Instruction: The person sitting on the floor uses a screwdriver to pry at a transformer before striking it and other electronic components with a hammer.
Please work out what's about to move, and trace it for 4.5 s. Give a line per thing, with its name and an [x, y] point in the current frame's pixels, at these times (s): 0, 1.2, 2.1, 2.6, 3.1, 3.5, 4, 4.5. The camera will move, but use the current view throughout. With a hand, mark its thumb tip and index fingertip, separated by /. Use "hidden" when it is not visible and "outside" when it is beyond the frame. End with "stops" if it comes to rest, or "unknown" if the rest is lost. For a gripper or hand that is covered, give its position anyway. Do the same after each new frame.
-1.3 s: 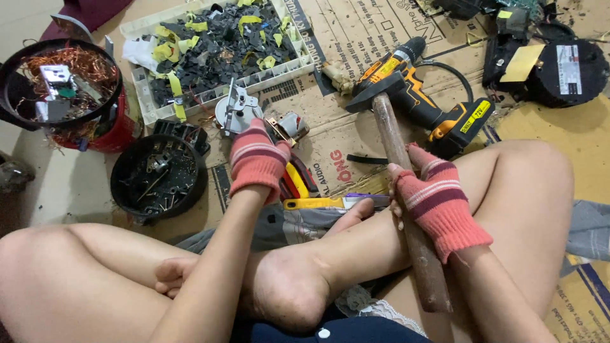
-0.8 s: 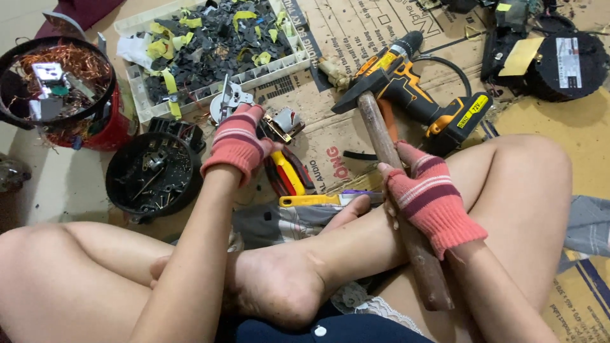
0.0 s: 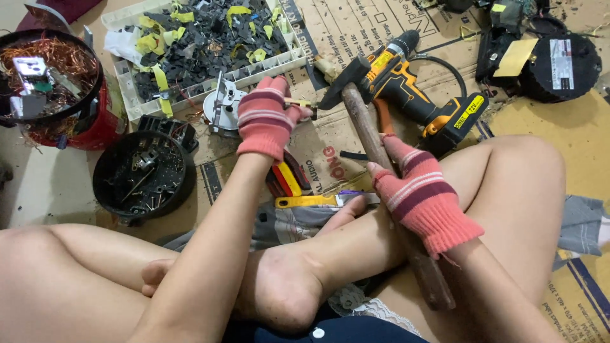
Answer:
hammer with wooden handle: [381, 167] [381, 159] [370, 70] [365, 45] [389, 76] [402, 180] [402, 201] [402, 201]
small grey transformer: [296, 108] [278, 112] [206, 132] [206, 132] [206, 132] [206, 132] [310, 210] outside
left hand: [304, 108]/[291, 99] [285, 135]/[271, 106] [260, 159]/[259, 162] [255, 161]/[256, 165] [259, 163]/[255, 169] [300, 167]/[292, 171] [300, 156]/[295, 161] [253, 154]/[260, 173]
right hand: [374, 163]/[380, 140] [374, 160]/[380, 128] [362, 104]/[353, 48] [357, 79]/[349, 29] [392, 95]/[359, 16] [386, 172]/[384, 141] [410, 185]/[413, 155] [280, 212]/[297, 154]

